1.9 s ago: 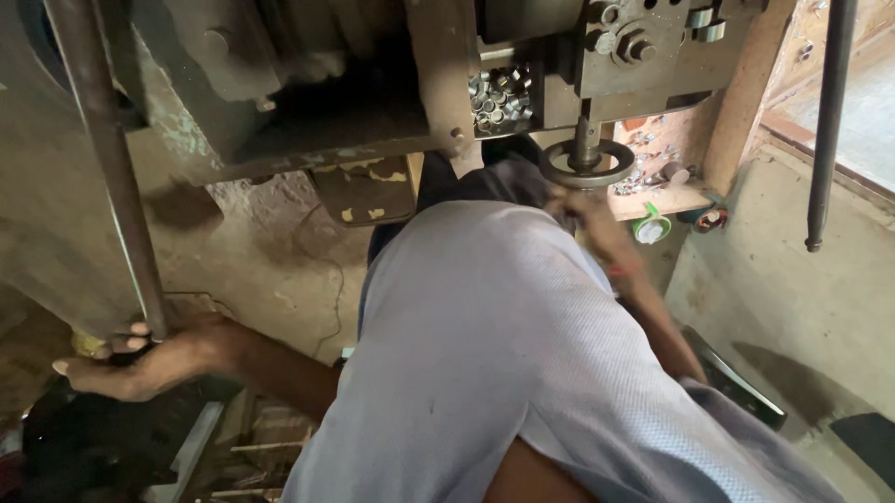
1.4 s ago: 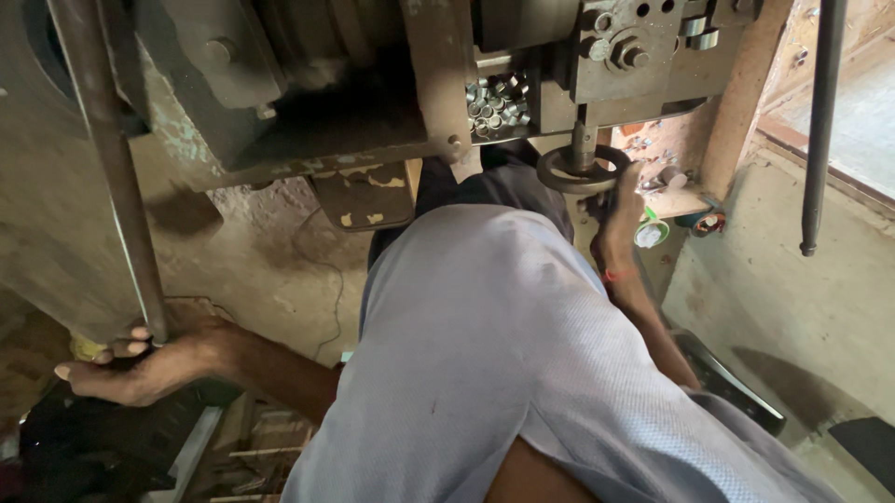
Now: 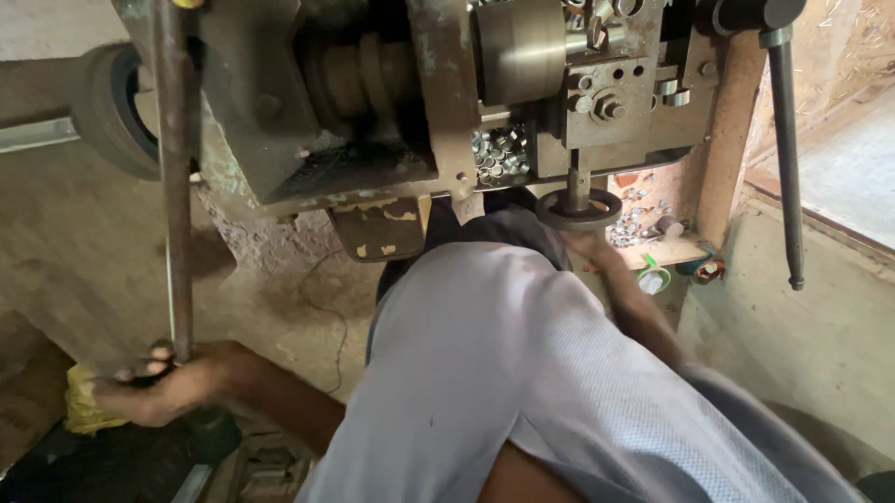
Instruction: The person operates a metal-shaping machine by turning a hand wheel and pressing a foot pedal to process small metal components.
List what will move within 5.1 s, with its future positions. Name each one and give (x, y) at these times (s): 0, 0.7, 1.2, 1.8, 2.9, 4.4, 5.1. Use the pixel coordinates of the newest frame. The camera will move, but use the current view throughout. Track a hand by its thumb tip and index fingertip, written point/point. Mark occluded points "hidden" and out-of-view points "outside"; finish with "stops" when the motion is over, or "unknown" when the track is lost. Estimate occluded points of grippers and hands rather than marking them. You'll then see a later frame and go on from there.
left hand: (134, 366)/(132, 368) (128, 396)/(141, 366) (136, 415)/(125, 361) (124, 408)/(141, 364) (156, 352)/(108, 378) (175, 353)/(138, 382) (96, 389)/(142, 369)
right hand: (551, 220)/(546, 208) (614, 208)/(579, 219) (646, 195)/(598, 204) (585, 232)/(579, 242) (610, 207)/(576, 221) (560, 217)/(552, 211) (611, 211)/(581, 213)

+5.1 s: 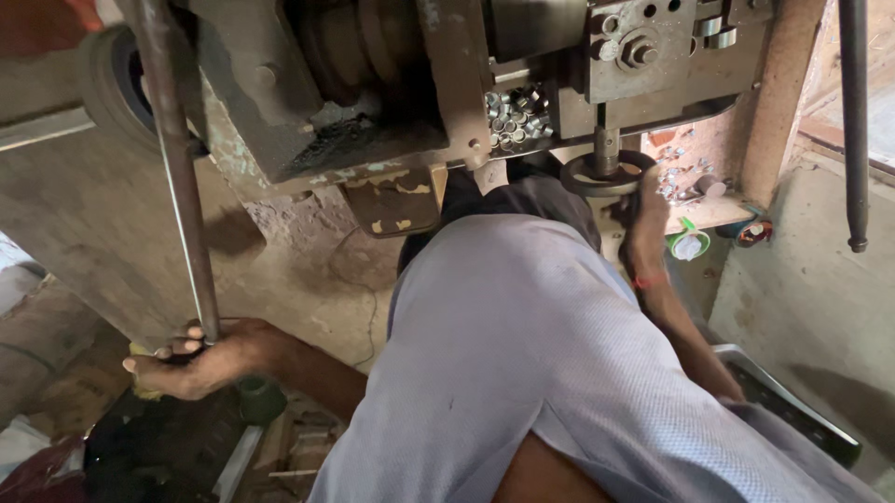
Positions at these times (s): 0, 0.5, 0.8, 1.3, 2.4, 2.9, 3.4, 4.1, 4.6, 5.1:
left hand: (130, 373)/(170, 352) (147, 352)/(151, 342) (143, 380)/(132, 349) (204, 339)/(174, 358) (147, 378)/(144, 342) (165, 350)/(135, 356) (140, 366)/(147, 346) (144, 372)/(166, 340) (142, 370)/(171, 340) (148, 358)/(166, 343)
right hand: (643, 174)/(609, 177) (688, 157)/(638, 183) (553, 191)/(569, 177) (578, 221)/(575, 195) (678, 163)/(627, 171) (656, 169)/(613, 181) (595, 222)/(581, 206) (613, 185)/(602, 173) (670, 162)/(624, 165) (682, 154)/(635, 182)

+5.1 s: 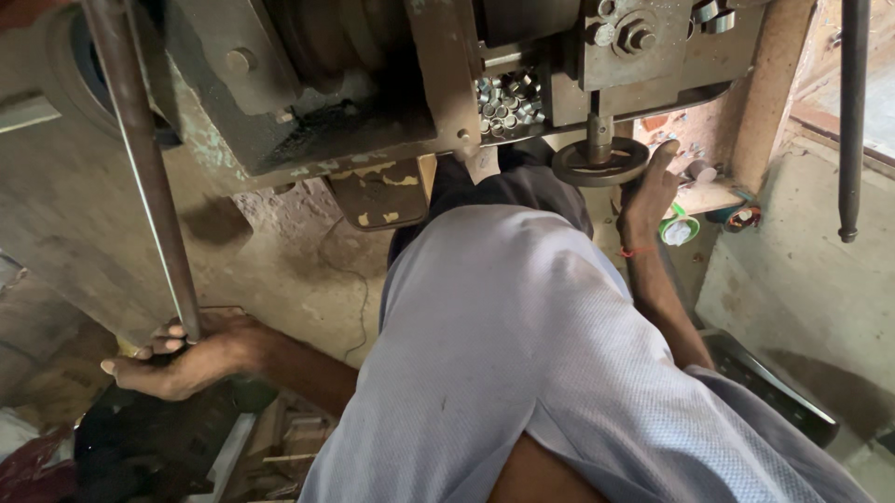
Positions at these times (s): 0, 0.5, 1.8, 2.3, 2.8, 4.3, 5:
left hand: (122, 362)/(142, 344) (108, 371)/(153, 353) (112, 371)/(153, 344) (112, 379)/(155, 348) (110, 379)/(142, 354) (106, 372)/(151, 351) (109, 373)/(158, 356)
right hand: (678, 143)/(628, 172) (593, 167)/(588, 158) (661, 158)/(620, 190) (685, 145)/(636, 179) (616, 169)/(606, 168) (673, 149)/(620, 165) (611, 164)/(606, 151)

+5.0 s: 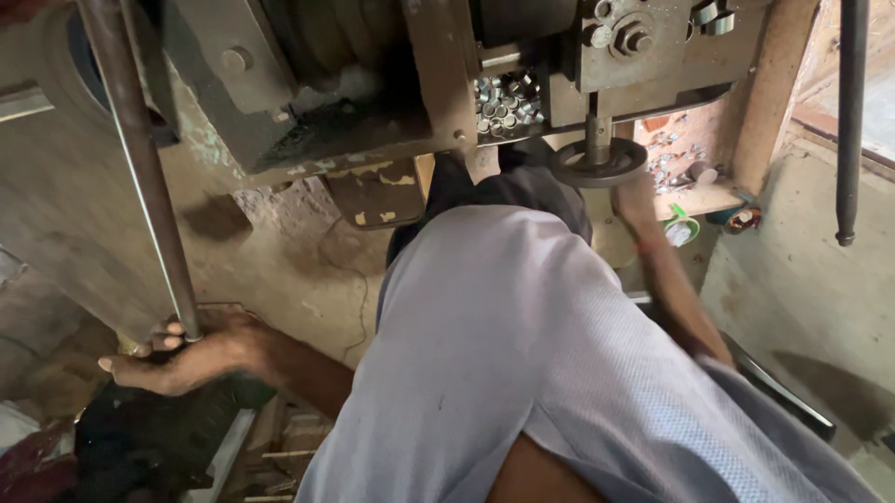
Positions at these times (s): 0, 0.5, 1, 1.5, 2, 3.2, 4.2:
long metal lever rod: (141, 151) (165, 155) (138, 142) stops
left hand: (104, 365)/(153, 350) (158, 366)/(146, 345) (102, 364)/(130, 334) (108, 373)/(138, 335) (111, 369)/(145, 337) (105, 371)/(112, 336) (109, 372)/(142, 335)
right hand: (609, 165)/(604, 152) (589, 175)/(565, 163) (605, 172)/(607, 147) (672, 148)/(619, 155) (669, 150)/(635, 170) (593, 185)/(580, 184) (680, 144)/(630, 181)

